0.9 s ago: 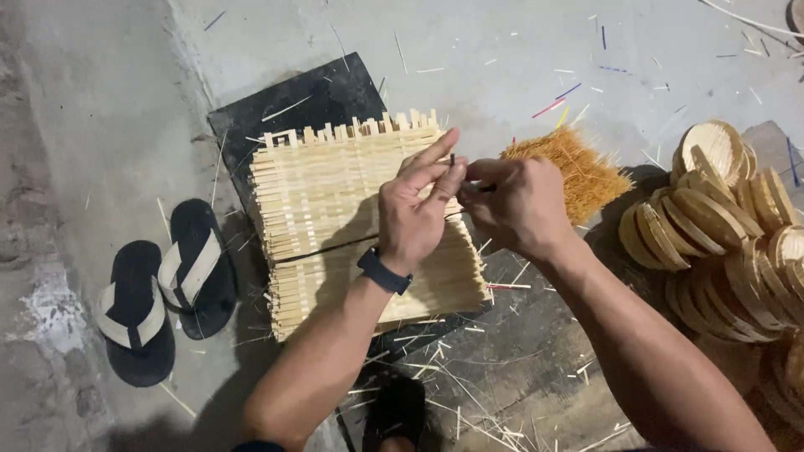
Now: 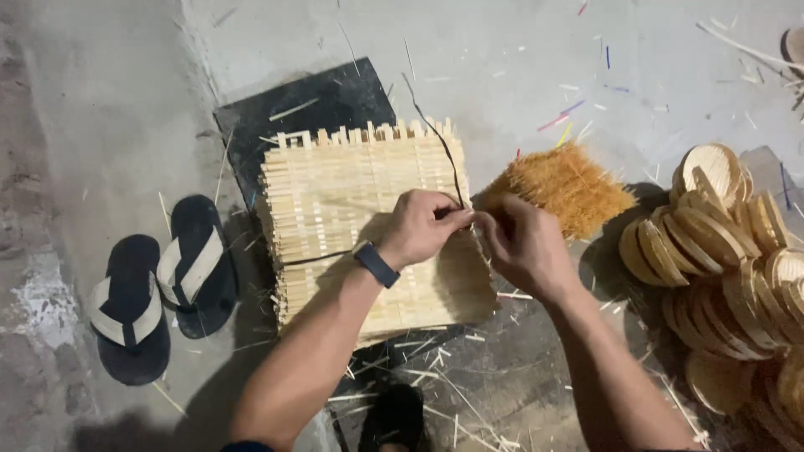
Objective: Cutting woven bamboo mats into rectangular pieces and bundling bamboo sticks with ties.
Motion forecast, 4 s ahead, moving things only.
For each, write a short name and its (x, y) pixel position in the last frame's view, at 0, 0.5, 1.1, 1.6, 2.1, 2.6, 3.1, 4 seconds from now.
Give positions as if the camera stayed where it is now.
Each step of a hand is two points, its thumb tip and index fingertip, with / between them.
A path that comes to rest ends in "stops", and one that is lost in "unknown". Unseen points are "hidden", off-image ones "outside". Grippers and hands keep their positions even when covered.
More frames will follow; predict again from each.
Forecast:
stack of woven bamboo mats: (374, 232) (374, 232) (374, 232) (374, 232) (374, 232) (374, 232) (374, 232) (415, 215)
black tie strip: (460, 205) (338, 254) (410, 228) (442, 224) (448, 226) (445, 219) (443, 229) (435, 215)
left hand: (460, 215)/(463, 216) (456, 217)/(464, 218) (408, 220)/(402, 224) (446, 209)/(453, 205) (438, 213)/(448, 186) (448, 221)/(445, 218) (435, 220)/(428, 226) (330, 227)/(312, 204)
right hand: (475, 220)/(474, 200) (468, 217)/(459, 203) (467, 225)/(470, 225) (465, 228)/(462, 208) (460, 209)/(464, 202) (458, 216)/(457, 218) (508, 229)/(500, 223) (497, 239)/(486, 230)

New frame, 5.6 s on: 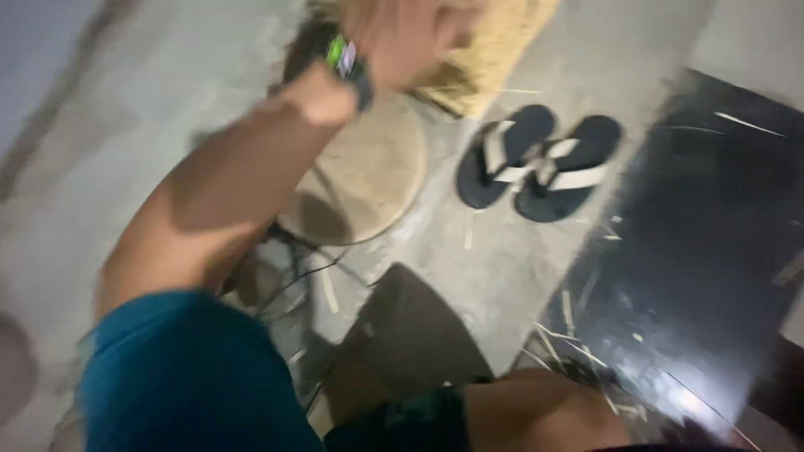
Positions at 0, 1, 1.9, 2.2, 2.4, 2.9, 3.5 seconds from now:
black tie strip: hidden hidden (780, 319) (678, 304) (725, 275) (673, 315) (692, 319)
left hand: (425, 45)/(402, 29) (282, 150)/(333, 105) (513, 153)/(502, 151) (495, 190)/(486, 189) (501, 185)/(490, 186) (466, 193)/(457, 188) (583, 269)/(603, 239)
right hand: (703, 390)/(694, 387) outside unknown

